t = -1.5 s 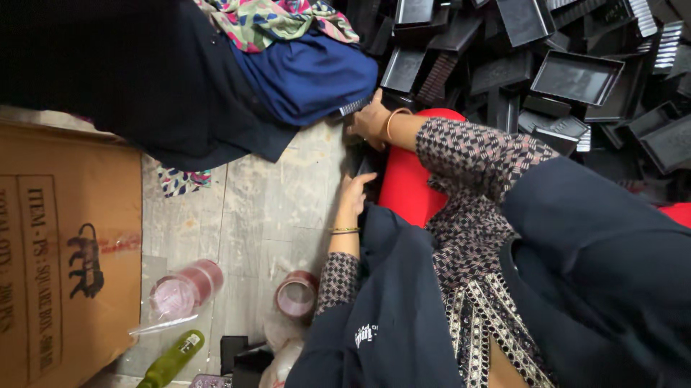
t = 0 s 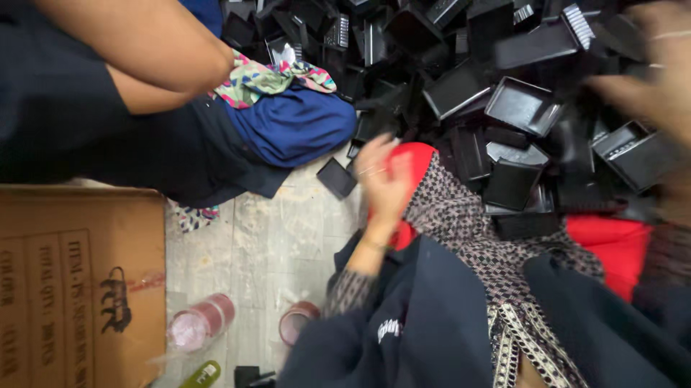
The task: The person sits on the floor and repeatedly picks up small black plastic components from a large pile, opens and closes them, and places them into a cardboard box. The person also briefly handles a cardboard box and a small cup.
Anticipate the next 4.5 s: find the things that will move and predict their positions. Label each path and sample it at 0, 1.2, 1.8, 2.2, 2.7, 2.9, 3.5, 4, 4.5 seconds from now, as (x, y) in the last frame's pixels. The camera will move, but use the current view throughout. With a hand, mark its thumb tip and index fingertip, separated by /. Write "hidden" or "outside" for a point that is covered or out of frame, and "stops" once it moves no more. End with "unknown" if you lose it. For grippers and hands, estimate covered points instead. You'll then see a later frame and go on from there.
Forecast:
black plastic box base: hidden hidden hidden hidden hidden (528, 161) (446, 213) (482, 165) (490, 182)
black plastic box lid: hidden hidden hidden hidden hidden hidden (544, 184) (519, 169) (498, 179)
left hand: (410, 163)/(393, 149) (452, 72)/(428, 45) (310, 79)/(317, 61) (302, 100)/(304, 94) (556, 285)/(546, 269) (527, 170)/(487, 117) (464, 184)/(467, 168) (455, 124)/(495, 118) (507, 169)/(503, 130)

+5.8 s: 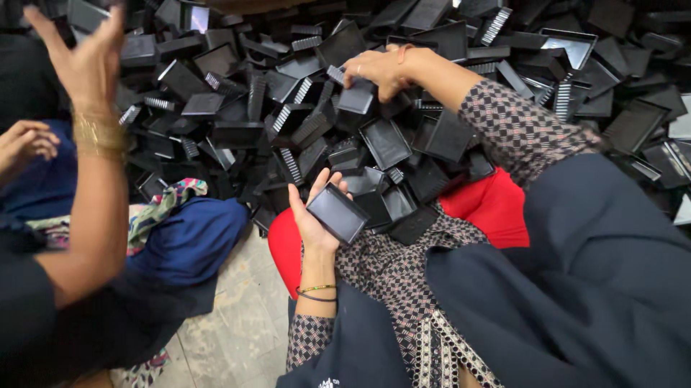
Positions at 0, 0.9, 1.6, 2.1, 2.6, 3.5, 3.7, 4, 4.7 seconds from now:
black plastic box base: (337, 213) (354, 209) hidden hidden hidden hidden hidden hidden hidden
black plastic box lid: (357, 97) (355, 198) hidden hidden hidden hidden hidden hidden hidden
black plastic box base: hidden hidden hidden (297, 233) (360, 174) (339, 165) hidden hidden hidden
black plastic box lid: hidden hidden hidden (376, 211) (364, 169) (337, 160) hidden hidden hidden
left hand: (289, 185)/(329, 168) (305, 178)/(336, 181) (316, 191)/(339, 186) (279, 212)/(270, 208) (356, 177)/(356, 170) (330, 188)/(331, 171) (307, 190)/(312, 174) (338, 193)/(333, 179) (337, 204)/(341, 191)
right hand: (389, 103)/(351, 87) (376, 215)/(374, 193) (386, 168)/(387, 160) (379, 202)/(377, 187) (368, 204)/(366, 153) (356, 164)/(362, 162) (355, 72)/(357, 66) (379, 175)/(385, 173) (400, 184)/(395, 187)

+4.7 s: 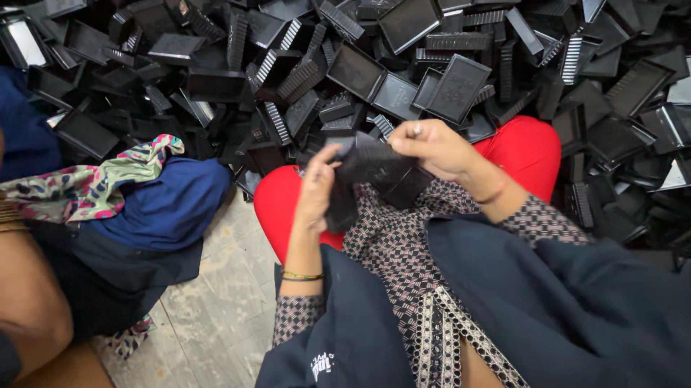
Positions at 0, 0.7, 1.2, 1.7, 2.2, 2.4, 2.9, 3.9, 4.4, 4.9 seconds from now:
black plastic box base: (341, 199) (359, 154) (360, 164) (358, 158) (365, 164) (352, 152) (372, 186) hidden hidden hidden
black plastic box lid: (376, 162) (390, 121) (370, 135) (368, 134) (367, 139) (357, 147) (373, 176) hidden hidden hidden
black plastic box lid: (458, 88) (458, 88) (458, 88) (458, 88) (458, 88) (458, 88) (458, 88) (369, 154) (335, 153) hidden
left hand: (328, 166)/(332, 152) (338, 150)/(345, 146) (368, 155)/(366, 141) (354, 145)/(357, 133) (359, 147)/(363, 137) (346, 141)/(362, 140) (357, 186)/(355, 173) (288, 136)/(328, 117) (345, 147)/(325, 121) (298, 154)/(299, 136)
right hand: (397, 145)/(392, 149) (402, 127)/(382, 115) (380, 160)/(378, 126) (376, 153)/(371, 123) (382, 161)/(377, 130) (366, 187)/(372, 141) (389, 191)/(387, 167) (371, 165)/(373, 127) (357, 177)/(354, 144) (348, 40)/(360, 40)

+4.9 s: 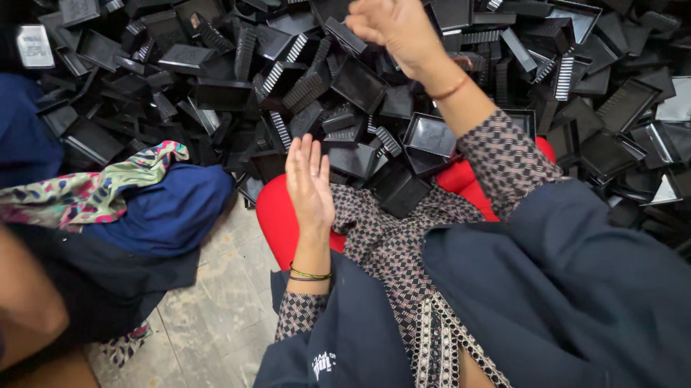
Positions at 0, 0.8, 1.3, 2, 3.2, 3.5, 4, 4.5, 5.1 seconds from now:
black plastic box base: hidden (321, 191) (320, 194) (319, 198) (347, 189) (338, 17) hidden hidden hidden
black plastic box lid: hidden hidden hidden (341, 117) (350, 185) (338, 11) hidden hidden hidden
black plastic box base: hidden hidden hidden hidden hidden hidden (340, 177) (337, 206) (339, 198)
left hand: (297, 160)/(299, 141) (304, 174)/(293, 166) (377, 226)/(374, 196) (305, 171)/(294, 153) (349, 175)/(336, 149) (311, 164)/(313, 148) (334, 162)/(320, 144) (319, 181)/(319, 178) (329, 169)/(331, 159)
right hand: (350, 46)/(363, 47) (353, 58)/(344, 28) (439, 79)/(442, 59) (375, 138)/(374, 124) (371, 198)/(364, 179) (365, 59)/(368, 53) (360, 188)/(361, 183) (384, 44)/(380, 30) (458, 71)/(476, 47)

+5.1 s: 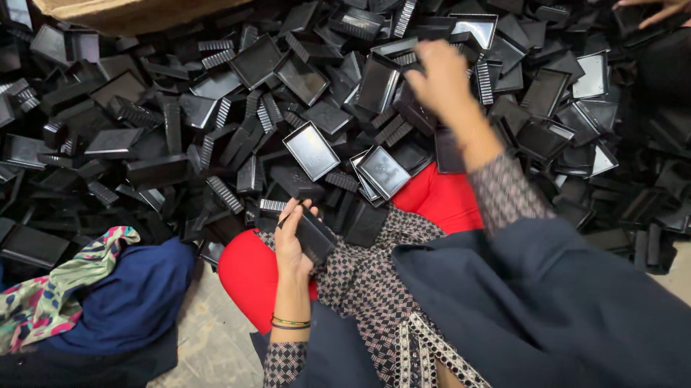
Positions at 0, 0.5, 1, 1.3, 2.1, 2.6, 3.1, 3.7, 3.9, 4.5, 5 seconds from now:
black plastic box base: (313, 235) (309, 231) (314, 232) (306, 217) (318, 218) hidden hidden hidden hidden hidden hidden
black plastic box lid: hidden hidden hidden (351, 122) (321, 213) hidden hidden hidden hidden hidden hidden
black plastic box base: hidden hidden hidden hidden hidden hidden (292, 224) (331, 192) (316, 196) (323, 219) hidden
black plastic box lid: hidden hidden hidden hidden (373, 104) (373, 104) (366, 112) (331, 173) (334, 192) (325, 215) hidden
left hand: (295, 208)/(295, 197) (294, 200)/(289, 190) (291, 204)/(297, 196) (255, 203)/(288, 178) (314, 201)/(295, 175) (288, 203)/(290, 187) (257, 206)/(264, 193) (305, 180)/(317, 173) (267, 189)/(297, 161) (317, 203)/(303, 176) (289, 201)/(286, 185)
right hand: (399, 85)/(410, 59) (400, 87)/(404, 56) (360, 162)/(360, 140) (351, 155)/(349, 126) (336, 215)/(323, 197) (387, 83)/(387, 72) (359, 139)/(363, 126) (338, 207)/(338, 166) (342, 216)/(333, 181) (340, 218)/(327, 201) (368, 104)/(368, 103)

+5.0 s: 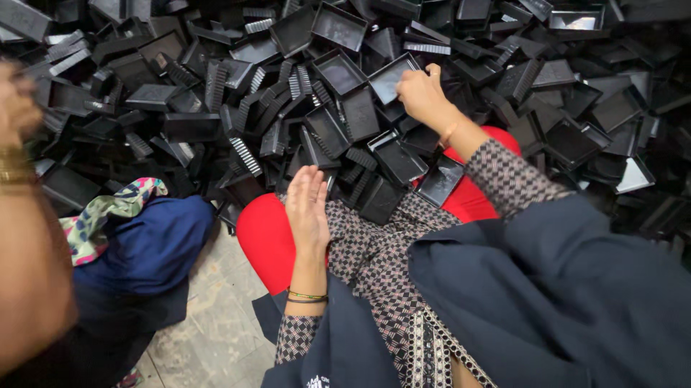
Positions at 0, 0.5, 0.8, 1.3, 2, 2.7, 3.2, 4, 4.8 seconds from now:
black plastic box base: (393, 79) (327, 197) (310, 212) (313, 195) (328, 181) (320, 186) (298, 28) hidden hidden
black plastic box lid: hidden hidden hidden (358, 130) (347, 175) (319, 179) (297, 23) hidden hidden
black plastic box base: hidden hidden hidden hidden hidden hidden hidden (293, 209) (326, 189)
black plastic box lid: hidden hidden hidden hidden hidden hidden hidden (371, 146) (342, 184)
left hand: (308, 179)/(307, 165) (306, 183)/(306, 158) (294, 194)/(290, 180) (264, 183)/(296, 158) (294, 174)/(319, 148) (320, 171)/(296, 148) (281, 200)/(284, 185) (273, 185)/(273, 177) (288, 176)/(314, 151)
right hand: (398, 95)/(398, 95) (404, 31)/(409, 19) (394, 77)/(392, 60) (367, 156)/(361, 123) (348, 196)/(345, 161) (342, 183)/(329, 157) (325, 68)/(327, 65) (375, 163)/(370, 142) (344, 208)/(340, 174)

